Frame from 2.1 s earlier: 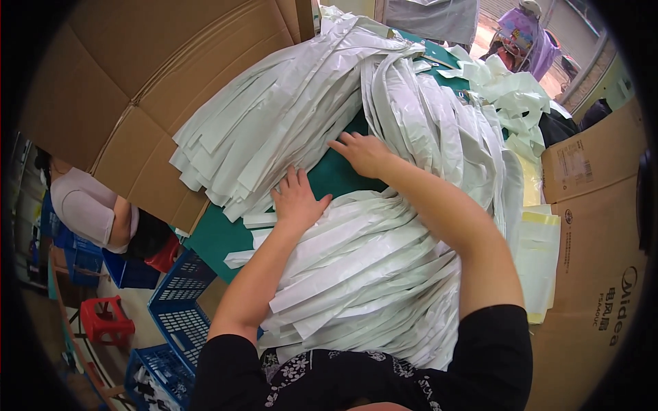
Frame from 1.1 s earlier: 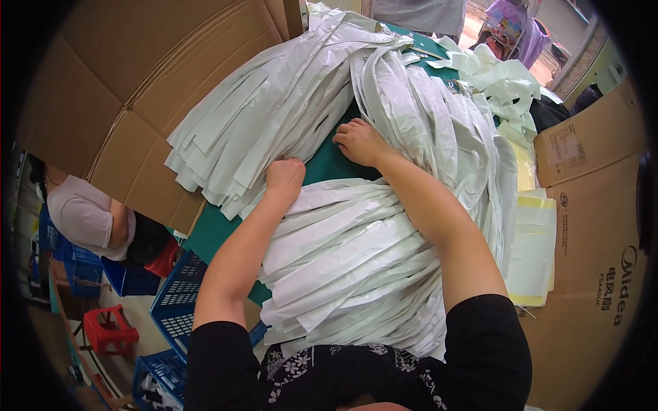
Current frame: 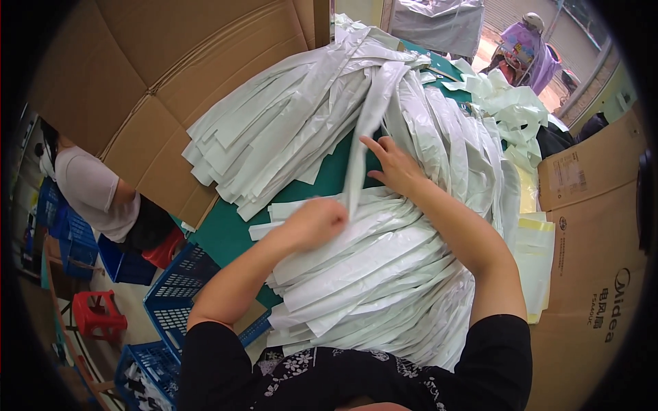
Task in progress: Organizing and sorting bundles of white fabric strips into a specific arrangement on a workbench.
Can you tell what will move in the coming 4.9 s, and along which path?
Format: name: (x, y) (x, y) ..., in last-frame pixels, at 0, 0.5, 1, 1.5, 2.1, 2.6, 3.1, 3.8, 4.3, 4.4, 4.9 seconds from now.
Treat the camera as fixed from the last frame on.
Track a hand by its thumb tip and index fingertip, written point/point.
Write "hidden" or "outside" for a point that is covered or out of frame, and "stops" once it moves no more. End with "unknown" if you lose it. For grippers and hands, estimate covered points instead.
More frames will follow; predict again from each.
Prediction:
left hand: (335, 219)/(336, 217) (323, 181)/(319, 161) (285, 135)/(275, 140) (287, 136)/(283, 133) (301, 162)/(296, 154) (347, 181)/(339, 170) (343, 204)/(340, 196) (336, 186)/(329, 179) (363, 191)/(355, 189) (347, 174)/(338, 171) (362, 209)/(354, 207)
right hand: (375, 175)/(364, 142) (375, 168)/(367, 156) (370, 182)/(377, 172) (370, 182)/(363, 153) (387, 182)/(373, 174) (384, 169)/(369, 159) (378, 171)/(379, 172) (381, 169)/(359, 148) (379, 157)/(373, 159) (366, 159)/(371, 161) (377, 164)/(369, 156)

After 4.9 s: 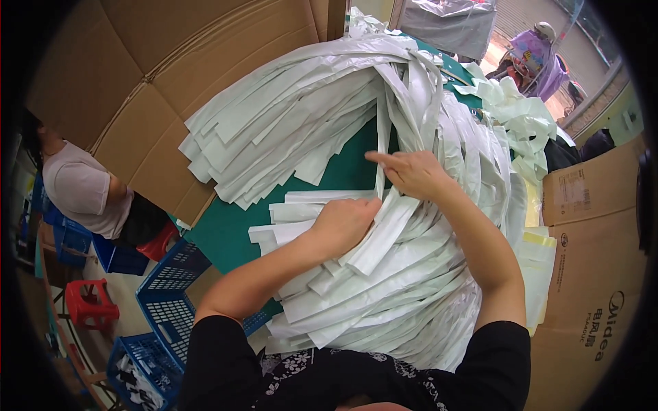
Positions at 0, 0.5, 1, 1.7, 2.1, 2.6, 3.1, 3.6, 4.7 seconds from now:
bundle of white fabric strips: (411, 173) (419, 171) (425, 177) (423, 177) (427, 175) (422, 162) (446, 162) (441, 161) (446, 155)
left hand: (374, 218)/(365, 215) (280, 79)/(267, 58) (342, 120)/(318, 97) (298, 90)/(288, 80) (392, 184)/(369, 164) (412, 220)/(379, 197) (405, 200)/(379, 170) (363, 149)/(357, 139) (379, 181)/(375, 169)
right hand: (391, 171)/(383, 161) (402, 180)/(406, 184) (401, 182)/(400, 172) (401, 183)/(408, 183) (412, 186)/(416, 188) (386, 122)/(393, 113) (435, 136)/(439, 121) (424, 149)/(407, 148) (424, 137)/(416, 134)

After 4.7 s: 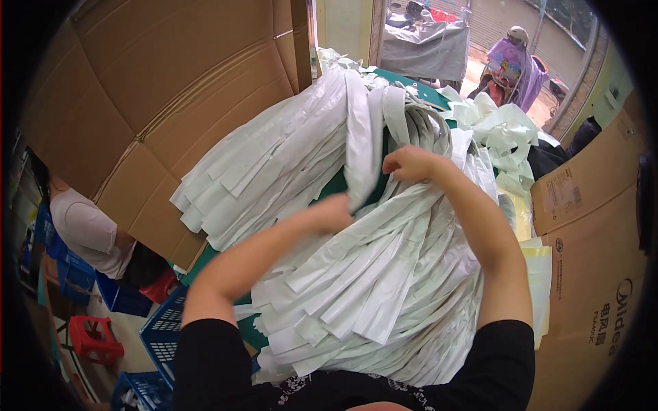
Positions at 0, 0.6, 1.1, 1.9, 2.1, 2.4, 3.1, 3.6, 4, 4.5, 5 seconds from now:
bundle of white fabric strips: (413, 185) (397, 187) (393, 186) (395, 188) (393, 189) (400, 189) (399, 188) (397, 190) (400, 190) (395, 194) (393, 190)
left hand: (349, 221)/(346, 210) (294, 162)/(285, 144) (298, 153)/(294, 138) (338, 184)/(339, 180) (359, 202)/(363, 191) (351, 184)/(334, 181) (336, 194)/(350, 180) (332, 181)/(324, 162) (354, 197)/(348, 194) (346, 206)/(345, 201) (259, 171)/(257, 151)
right hand: (388, 172)/(381, 169) (373, 174)/(370, 143) (374, 169)/(371, 173) (370, 161)/(351, 136) (371, 166)/(355, 159) (384, 179)/(381, 177) (372, 173)/(357, 133) (373, 179)/(371, 178) (373, 176)/(366, 170) (374, 181)/(378, 183) (375, 182)/(379, 182)

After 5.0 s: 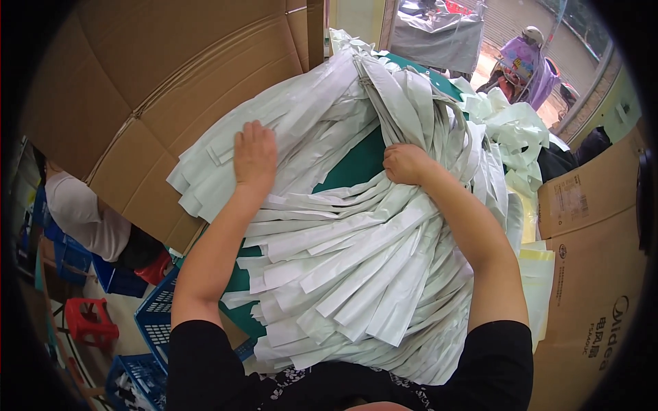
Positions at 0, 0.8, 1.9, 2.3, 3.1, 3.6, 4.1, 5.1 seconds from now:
bundle of white fabric strips: (409, 181) (406, 172) (401, 177) (400, 176) (403, 178) (400, 181) (396, 178) (395, 176)
left hand: (271, 149)/(271, 128) (345, 186)/(345, 153) (383, 217)/(382, 205) (313, 165)/(302, 156) (352, 182)/(349, 175) (337, 193)/(326, 187) (368, 171)/(362, 169) (293, 113)/(271, 88)
right hand: (390, 171)/(395, 171) (384, 160)/(383, 158) (349, 155)/(355, 146) (378, 165)/(375, 150) (378, 162)/(357, 153) (380, 176)/(379, 178) (372, 159)/(363, 155) (365, 171)/(377, 170)

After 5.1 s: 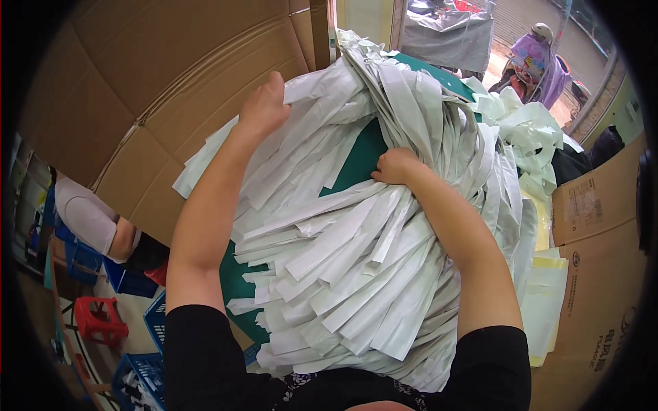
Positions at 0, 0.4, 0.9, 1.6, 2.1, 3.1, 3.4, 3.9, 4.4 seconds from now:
left hand: (298, 116)/(276, 91) (300, 181)/(294, 167) (305, 177)/(300, 162) (304, 167)/(309, 169) (334, 198)/(336, 197) (294, 146)/(289, 136) (278, 143)/(278, 136) (271, 137)/(260, 114) (359, 214)/(360, 193)

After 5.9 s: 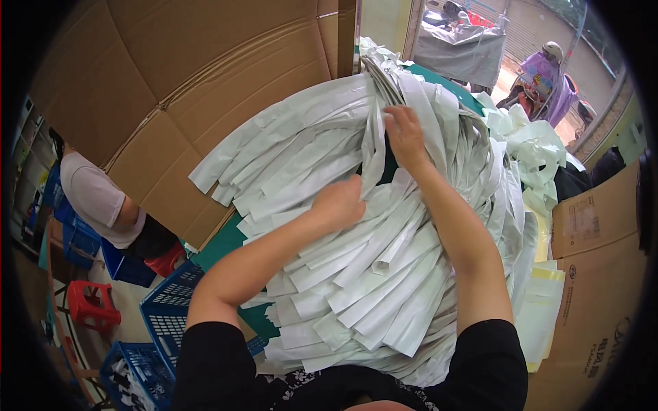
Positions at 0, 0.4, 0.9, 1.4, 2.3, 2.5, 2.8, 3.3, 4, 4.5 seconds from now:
left hand: (358, 203)/(351, 190) (386, 237)/(374, 215) (297, 134)/(287, 114) (272, 116)/(271, 102) (385, 202)/(366, 191) (327, 146)/(317, 135) (308, 132)/(302, 131) (338, 184)/(336, 171) (276, 113)/(271, 105) (330, 187)/(326, 176)
right hand: (386, 120)/(385, 118) (386, 164)/(383, 163) (379, 178)/(388, 176) (383, 191)/(373, 192) (360, 168)/(368, 168) (375, 186)/(382, 183) (374, 186)/(376, 185) (366, 150)/(366, 144) (363, 183)/(367, 182) (360, 168)/(350, 154)

